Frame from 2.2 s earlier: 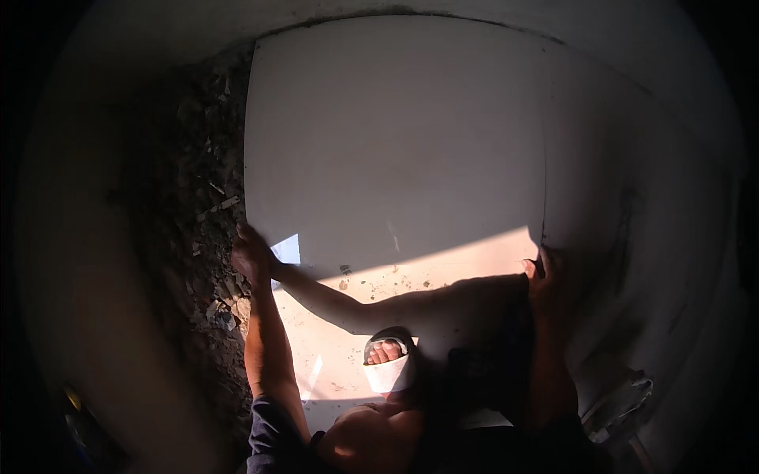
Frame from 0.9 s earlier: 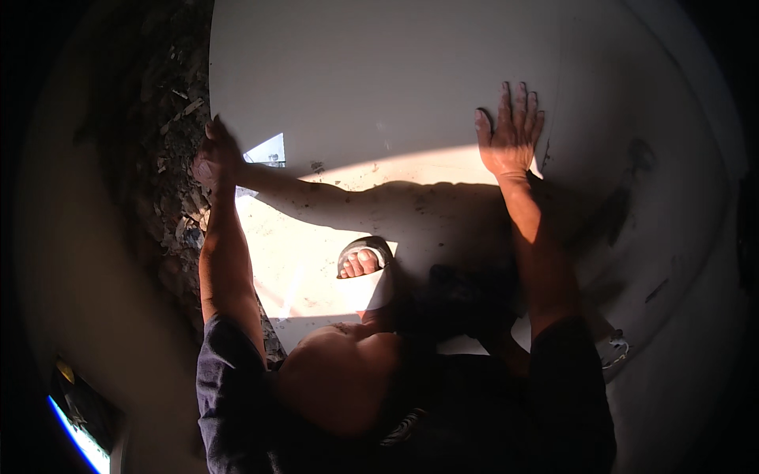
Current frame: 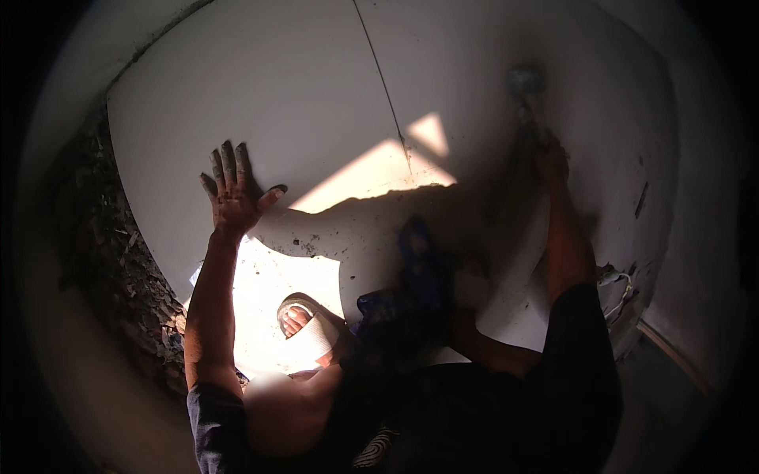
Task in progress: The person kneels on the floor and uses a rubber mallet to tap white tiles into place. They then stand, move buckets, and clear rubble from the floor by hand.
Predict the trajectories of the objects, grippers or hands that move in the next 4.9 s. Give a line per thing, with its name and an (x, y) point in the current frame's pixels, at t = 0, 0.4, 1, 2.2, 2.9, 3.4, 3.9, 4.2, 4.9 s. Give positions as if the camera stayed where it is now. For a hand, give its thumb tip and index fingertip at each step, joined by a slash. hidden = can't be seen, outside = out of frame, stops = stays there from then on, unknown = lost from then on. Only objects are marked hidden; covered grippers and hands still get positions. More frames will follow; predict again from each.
rubber mallet with wooden handle: (531, 104) (292, 179) (325, 63) (306, 38) (309, 83) (337, 78) (335, 97) (312, 113) (205, 117)
left hand: (280, 192)/(239, 146) (288, 199)/(251, 143) (295, 191)/(251, 131) (296, 179)/(263, 112) (298, 178)/(264, 110) (302, 169)/(266, 112) (313, 167)/(264, 127) (315, 166)/(267, 126) (315, 197)/(280, 156)
right hand: (536, 144)/(550, 138) (392, 168)/(411, 144) (380, 114)/(402, 107) (350, 108)/(370, 113) (358, 126)/(384, 124) (397, 131)/(414, 129) (384, 138)/(400, 140) (375, 137)/(390, 132) (303, 135)/(324, 131)

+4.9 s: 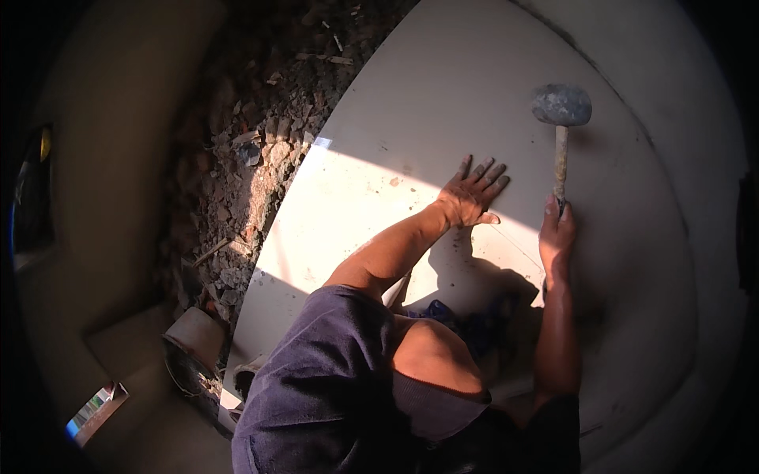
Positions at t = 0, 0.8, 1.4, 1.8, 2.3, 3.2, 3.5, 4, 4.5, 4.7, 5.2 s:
rubber mallet with wooden handle: (561, 136) (563, 128) (353, 2) (351, 1) (449, 82) (554, 232) (558, 219) (583, 233) (570, 205) (570, 222) (555, 226)
left hand: (502, 225)/(507, 178) (477, 192)/(463, 134) (480, 182)/(470, 121) unknown
right hand: (552, 199)/(551, 206) (568, 193)/(574, 194) outside outside (489, 42)/(505, 26) (553, 281)/(557, 279) (559, 269)/(559, 269) (573, 282)/(571, 282) (560, 260)/(568, 260) (562, 265)/(572, 265) (551, 280)/(554, 281)

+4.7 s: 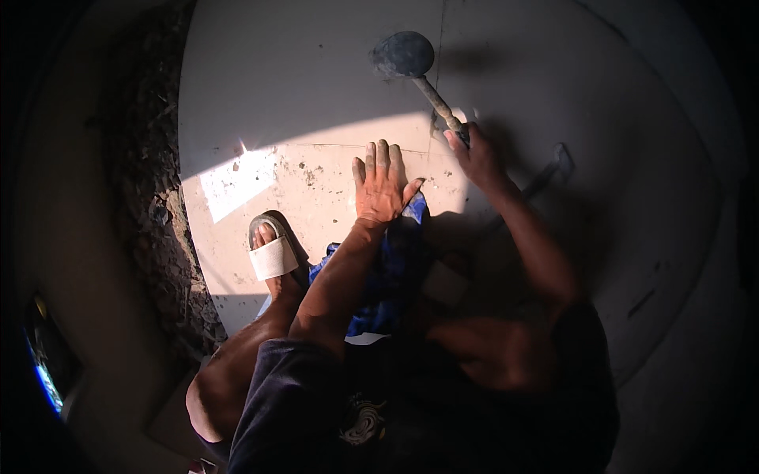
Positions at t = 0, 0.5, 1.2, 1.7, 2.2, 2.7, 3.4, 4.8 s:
rubber mallet with wooden handle: (423, 84) (420, 100) outside (422, 7) (395, 32) (369, 46) (397, 68) (553, 229)
left hand: (419, 182)/(391, 147) (408, 144)/(383, 114) (404, 85)/(371, 44) (404, 90)/(376, 48) (402, 173)/(374, 133) (405, 174)/(377, 130) (357, 120)/(318, 90) (108, 307)/(102, 285)
right hand: (447, 135)/(467, 129) (451, 159)/(465, 158) (444, 60)/(460, 70) (444, 57)/(455, 69) (425, 89)/(436, 87) (419, 98)/(439, 101) (446, 123)/(462, 123) (522, 443)/(514, 439)

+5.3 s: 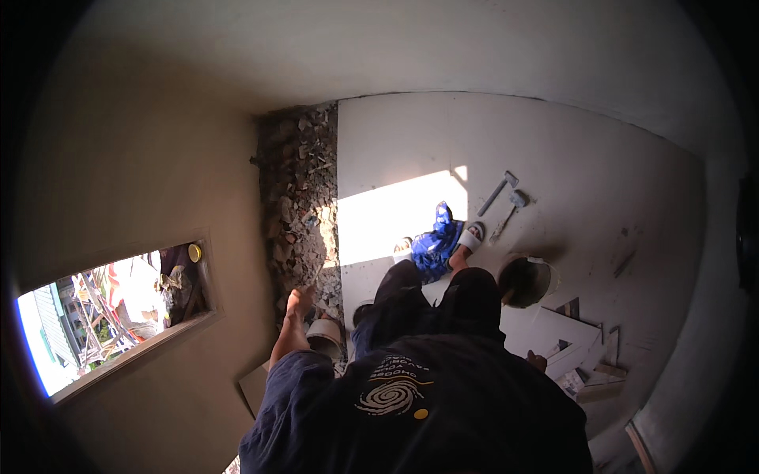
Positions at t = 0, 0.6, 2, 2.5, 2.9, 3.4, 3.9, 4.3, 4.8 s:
long white cut tile strip: (566, 335) (566, 335) (566, 335) (543, 326) (545, 344) (593, 372) (567, 232) (414, 176) (320, 193)
left hand: (313, 286)/(310, 288) (547, 137)/(530, 113) (387, 312)/(372, 319) (411, 334)/(401, 343) (382, 364)/(368, 368) (380, 328)/(374, 325) (311, 323)/(308, 325) (377, 242)/(363, 228) (325, 215)/(317, 218)
right hand: (529, 354)/(529, 361) (544, 333)/(537, 342) (524, 370)/(516, 372) (546, 340)/(539, 345) (550, 351)/(554, 357) (593, 386)/(587, 388) (570, 272)/(570, 271) (430, 190)/(441, 193) (330, 197)/(333, 189)

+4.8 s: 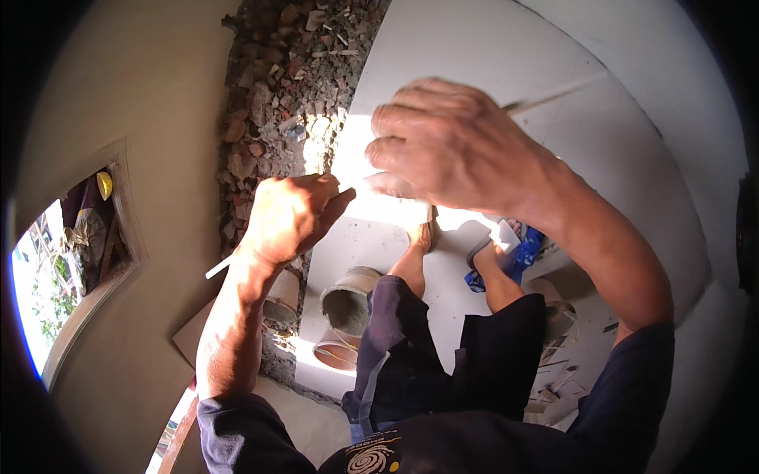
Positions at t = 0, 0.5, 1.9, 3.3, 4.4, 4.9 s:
long white cut tile strip: (368, 184) (305, 125) (433, 76) (548, 141) hidden hidden
left hand: (345, 200)/(321, 204) (264, 197)/(256, 201) (347, 108)/(331, 106) (536, 151)/(539, 122) (349, 240)/(339, 237) (344, 236)/(334, 235)
right hand: (384, 181)/(399, 158) (358, 141)/(354, 114) (457, 209)/(456, 196) (582, 150)/(592, 157) (600, 110)/(606, 115) (615, 123)/(621, 124)

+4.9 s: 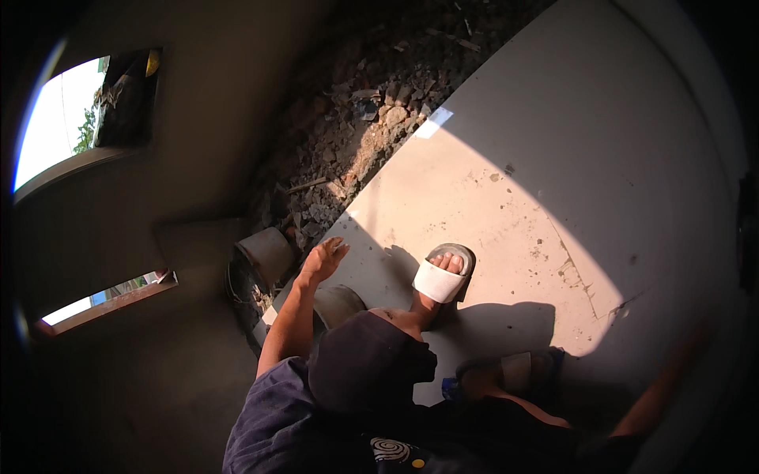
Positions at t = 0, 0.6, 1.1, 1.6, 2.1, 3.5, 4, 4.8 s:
left hand: (346, 252)/(340, 242) outside (278, 452)/(290, 450) outside outside (278, 450)/(286, 452) (290, 466)/(299, 469) (216, 422)/(225, 414)
right hand: (706, 315)/(709, 319) outside unknown

